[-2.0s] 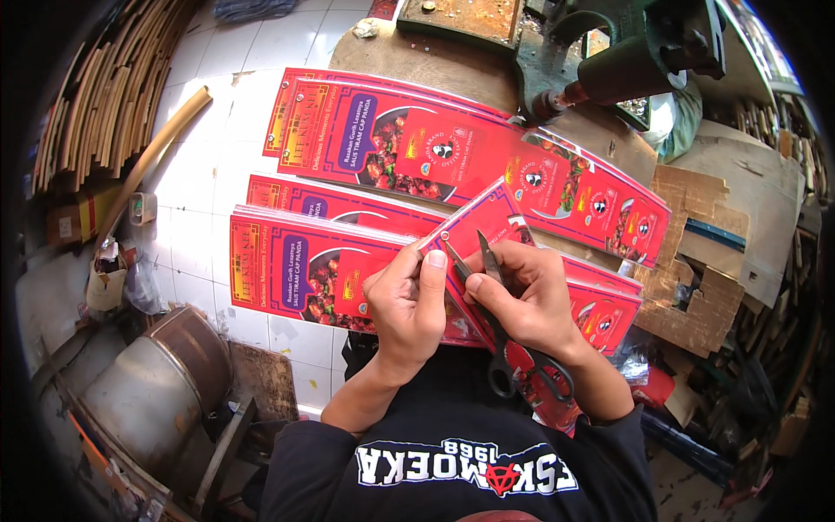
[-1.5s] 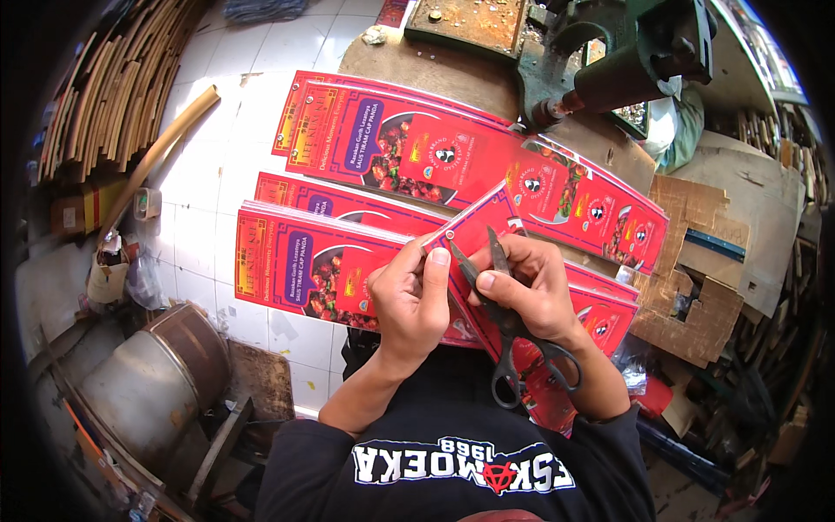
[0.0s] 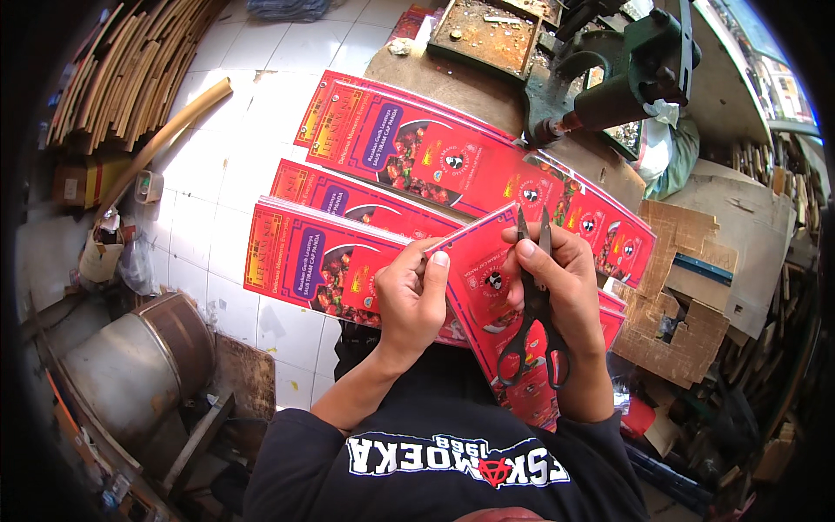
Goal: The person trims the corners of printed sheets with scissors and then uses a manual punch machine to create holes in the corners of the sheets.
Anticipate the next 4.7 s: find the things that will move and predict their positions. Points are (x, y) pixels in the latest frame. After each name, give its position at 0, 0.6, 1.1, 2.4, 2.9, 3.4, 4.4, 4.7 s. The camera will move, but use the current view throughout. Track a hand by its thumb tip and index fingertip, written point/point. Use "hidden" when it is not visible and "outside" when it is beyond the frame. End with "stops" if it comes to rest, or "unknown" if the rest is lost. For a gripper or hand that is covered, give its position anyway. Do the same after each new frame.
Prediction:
black scissors: (536, 307) (653, 200) (624, 71) hidden (662, 99) stops
long red printed sheet with grey back: (502, 313) (511, 324) (506, 317) (517, 320) (481, 355) (483, 357) (512, 341) (528, 343)
left hand: (441, 253)/(449, 247) (433, 251)/(440, 240) (414, 256)/(423, 244) (413, 240)/(429, 225) (350, 296)/(365, 272) (352, 304)/(364, 279) (409, 285)/(428, 262) (441, 271)/(461, 252)
right hand: (526, 239)/(506, 237) (669, 136)/(653, 129) (627, 23)/(623, 32) (589, 289)/(583, 258) (559, 248)/(551, 246) (607, 173)/(608, 170) (645, 213)/(615, 200) (562, 362)/(558, 341)

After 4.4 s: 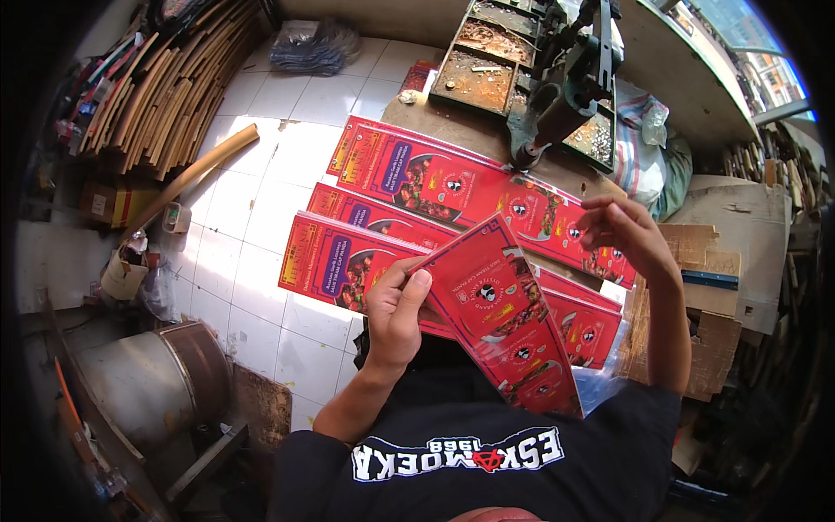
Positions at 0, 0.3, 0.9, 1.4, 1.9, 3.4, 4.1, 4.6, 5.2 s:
long red printed sheet with grey back: (506, 320) (524, 330) (563, 340) (540, 334) (556, 321) (514, 316) (505, 303) (497, 292) (493, 286)
left hand: (417, 273)/(432, 258) (442, 261)/(458, 250) (451, 326)/(451, 333) (436, 346)/(423, 354) (439, 346)/(449, 335) (453, 302)/(464, 287) (457, 283)/(454, 260) (463, 286)/(464, 267) (474, 282)/(478, 265)
right hand: (612, 204)/(588, 201) (562, 354)/(557, 336) (597, 335)/(596, 312) (634, 311)/(655, 299) (672, 355)/(661, 320) (559, 336)/(562, 321) (598, 151)/(596, 147) (601, 143)/(603, 142) (543, 157)/(547, 142)

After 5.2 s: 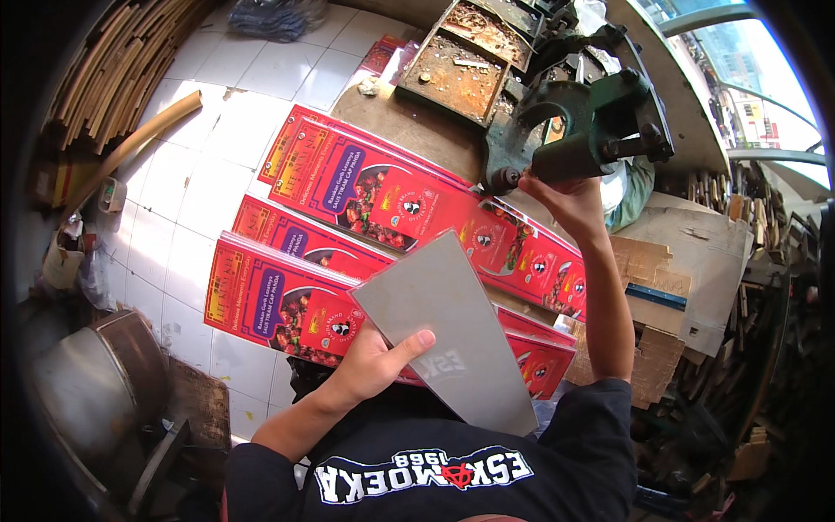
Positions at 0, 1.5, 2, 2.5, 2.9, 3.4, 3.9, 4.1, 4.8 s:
long red printed sheet with grey back: (450, 337) (476, 352) (515, 314) (510, 294) (509, 293) (509, 292) (509, 297) (513, 300) (517, 306)
left hand: (429, 334)/(434, 308) (437, 312)/(442, 279) (475, 210)/(471, 192) (475, 199)/(472, 184) (477, 201)/(476, 186) (477, 200)/(477, 185) (475, 193)/(474, 177) (472, 188)/(476, 172) (472, 187)/(479, 174)
right hand: (524, 183)/(531, 167) (517, 394)/(533, 357) (543, 362)/(558, 329) (543, 349)/(559, 315) (544, 350)/(560, 317) (544, 351)/(559, 318) (544, 347)/(558, 315) (547, 343)/(561, 310) (549, 341)/(562, 309)

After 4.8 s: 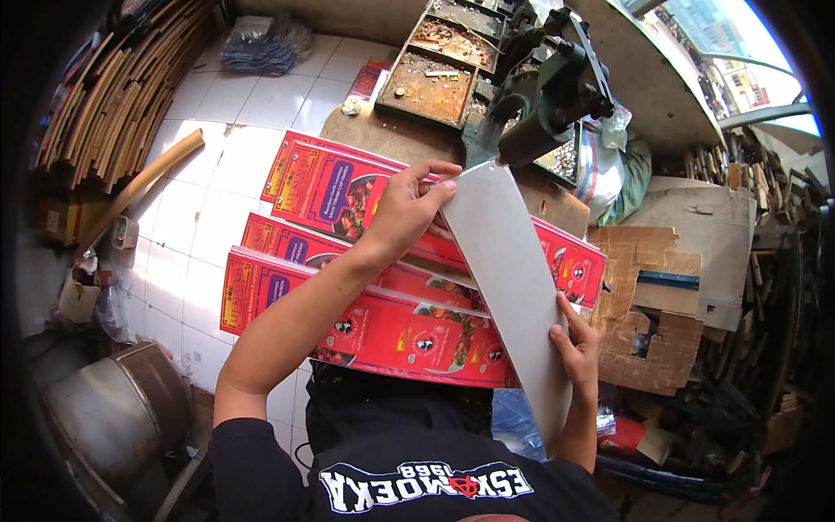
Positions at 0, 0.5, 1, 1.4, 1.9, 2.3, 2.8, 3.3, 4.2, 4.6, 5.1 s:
long red printed sheet with grey back: (514, 294) (515, 296) (515, 294) (514, 292) (513, 295) (513, 293) (511, 294) (509, 304) (487, 314) (488, 302) (482, 301)
left hand: (453, 184)/(459, 172) (455, 186)/(461, 175) (454, 186)/(460, 175) (454, 185)/(459, 174) (454, 184)/(459, 172) (454, 185)/(460, 174) (453, 189)/(458, 178) (451, 196)/(460, 183) (455, 209)/(451, 215) (456, 209)/(453, 217) (460, 209)/(458, 217)
right hand: (553, 327)/(562, 295) (553, 330)/(563, 297) (554, 329)/(562, 297) (554, 329)/(563, 297) (553, 327)/(561, 295) (553, 327)/(561, 295) (553, 331)/(560, 299) (547, 347)/(557, 314) (572, 254)/(572, 245) (565, 155)/(563, 152) (553, 162)/(548, 152)

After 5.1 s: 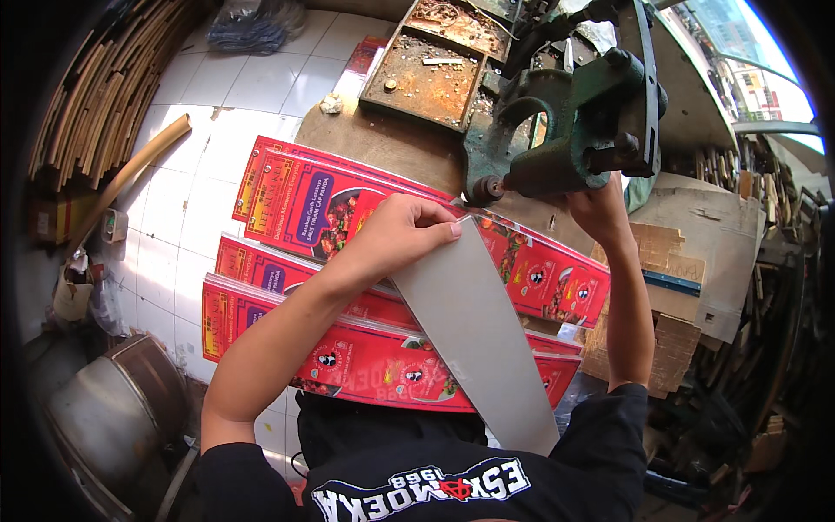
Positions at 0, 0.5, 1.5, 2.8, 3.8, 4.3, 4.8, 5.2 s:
long red printed sheet with grey back: (478, 333) (476, 331) (496, 340) (514, 347) (527, 318) stops
left hand: (458, 230)/(455, 234) (460, 229)/(461, 231) (457, 218)/(463, 218) (425, 150)/(428, 148) (474, 200)/(477, 184) (477, 203)/(481, 177) stops
right hand: (567, 173)/(563, 162) (514, 185)/(516, 180) (527, 369)/(545, 329) (540, 369)/(560, 331) (549, 341)/(567, 301) stops

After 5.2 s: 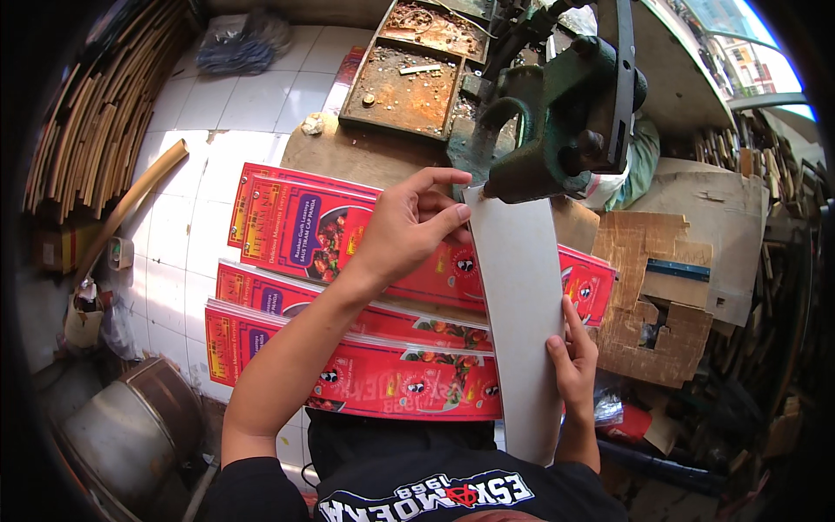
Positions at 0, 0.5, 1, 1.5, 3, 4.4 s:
long red printed sheet with grey back: (524, 317) (522, 319) (524, 321) (521, 319) (578, 328) (438, 258)
left hand: (466, 211)/(470, 184) (466, 205)/(470, 180) (466, 203)/(470, 179) (463, 206)/(466, 181) (441, 290)/(513, 259) (198, 312)/(184, 257)
right hand: (553, 338)/(567, 297) (549, 330)/(567, 291) (550, 329)/(566, 289) (549, 334)/(562, 295) (576, 394)/(572, 399) (610, 355)/(627, 335)

